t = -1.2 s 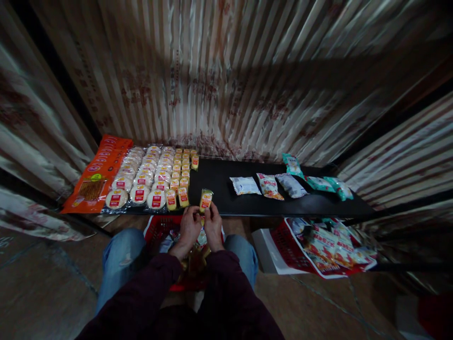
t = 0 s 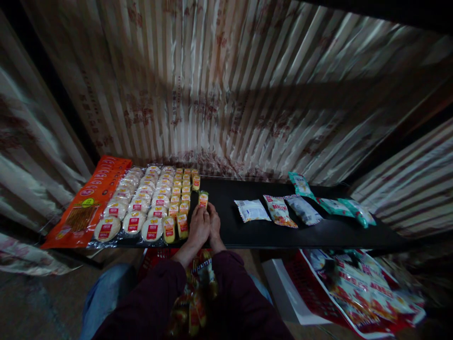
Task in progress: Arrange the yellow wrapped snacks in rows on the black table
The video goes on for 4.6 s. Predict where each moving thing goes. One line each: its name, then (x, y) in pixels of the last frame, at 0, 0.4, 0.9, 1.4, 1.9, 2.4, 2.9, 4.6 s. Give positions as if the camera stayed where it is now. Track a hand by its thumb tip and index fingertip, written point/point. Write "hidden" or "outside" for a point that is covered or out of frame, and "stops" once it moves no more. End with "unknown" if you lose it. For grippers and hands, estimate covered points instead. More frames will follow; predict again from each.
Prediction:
small yellow wrapped snack: (203, 200) (201, 194) (197, 190) (197, 189) (197, 187) (197, 187) (195, 191) (195, 191)
left hand: (205, 212)/(208, 209) (208, 204)/(209, 196) (215, 198)/(214, 191) (214, 199)/(214, 191) (204, 199)/(202, 190) (202, 198)/(201, 190) (205, 219)/(204, 212) unknown
right hand: (205, 212)/(205, 204) (203, 203)/(203, 196) (200, 198)/(198, 193) (199, 197)/(197, 193) (200, 194)/(202, 186) (199, 192)/(199, 184) (204, 213)/(203, 203) (164, 312)/(159, 299)

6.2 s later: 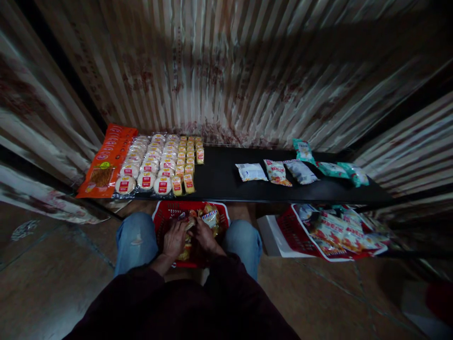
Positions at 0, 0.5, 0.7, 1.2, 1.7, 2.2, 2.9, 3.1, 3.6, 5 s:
round wrapped cake with red label: (190, 224) (192, 223) (192, 223) (188, 234) (186, 227) (191, 224) (191, 226) (191, 223) (192, 224) (186, 224)
left hand: (184, 231)/(186, 226) (186, 235)/(189, 229) (184, 235)/(188, 227) (180, 229)/(183, 221) (181, 227)/(178, 222) (185, 231)/(182, 228) unknown
right hand: (196, 218)/(191, 219) (197, 224)/(198, 216) (197, 227)/(198, 217) (193, 230)/(193, 223) (195, 229)/(196, 220) (198, 225)/(198, 222) (195, 228)/(195, 221) (195, 227)/(195, 220) (196, 226)/(195, 219) (193, 228)/(189, 225)

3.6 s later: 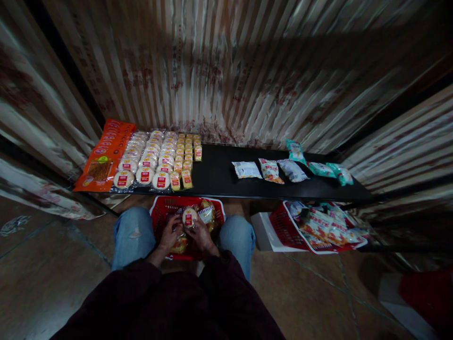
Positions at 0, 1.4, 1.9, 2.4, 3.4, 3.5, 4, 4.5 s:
round wrapped cake with red label: (189, 218) (183, 219) (190, 221) (189, 221) (169, 205) (164, 201) (143, 181) (140, 179)
left hand: (181, 224)/(181, 218) (179, 218)/(182, 217) (185, 229)/(186, 219) (184, 226)/(182, 217) (163, 209)/(162, 199) (159, 206)/(156, 195) (138, 188)/(133, 177) (136, 186)/(131, 176)

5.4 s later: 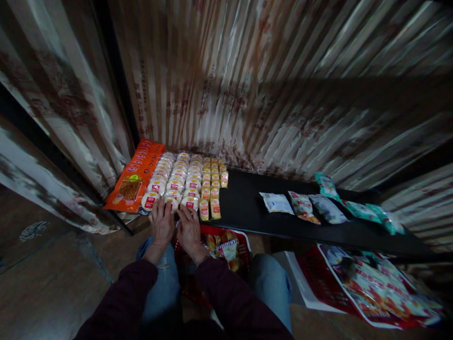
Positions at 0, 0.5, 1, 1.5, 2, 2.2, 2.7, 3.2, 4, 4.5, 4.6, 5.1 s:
left hand: (172, 212)/(170, 202) (175, 212)/(172, 199) (178, 210)/(174, 197) (177, 207)/(171, 194) (177, 208)/(172, 195) (177, 207)/(172, 194) (178, 204)/(172, 192) (176, 205)/(170, 193) (177, 216)/(177, 204) (195, 252)/(200, 244) (199, 259)/(201, 247) (194, 272)/(196, 266)
right hand: (182, 222)/(176, 210) (184, 221)/(182, 206) (184, 222)/(183, 207) (184, 222)/(182, 206) (183, 224)/(182, 208) (183, 224)/(182, 208) (183, 224)/(182, 207) (183, 224)/(181, 208) (190, 247)/(183, 230) (209, 261)/(203, 249) (213, 261)/(207, 248) (212, 267)/(207, 256)

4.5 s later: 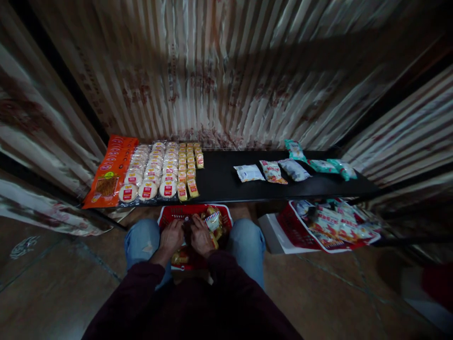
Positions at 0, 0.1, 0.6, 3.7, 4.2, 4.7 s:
handful of yellow wrapped snacks: hidden hidden hidden (185, 245) (186, 236) (190, 230)
left hand: (180, 229)/(184, 222) (184, 234)/(186, 224) (182, 246)/(185, 241) unknown
right hand: (193, 234)/(188, 225) (198, 233)/(192, 224) (198, 239)/(194, 231) (193, 248)/(190, 246) (199, 230)/(198, 231) (205, 230)/(209, 223)

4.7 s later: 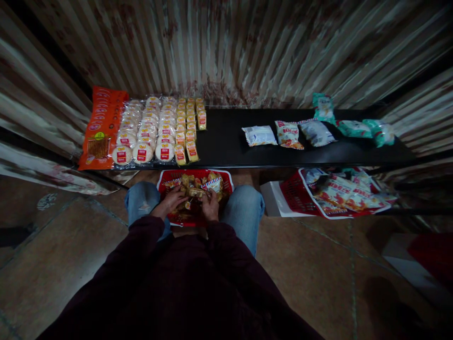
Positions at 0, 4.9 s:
left hand: (184, 192)/(184, 185) (196, 202)/(195, 198)
right hand: (206, 194)/(210, 188) (195, 195)/(196, 185)

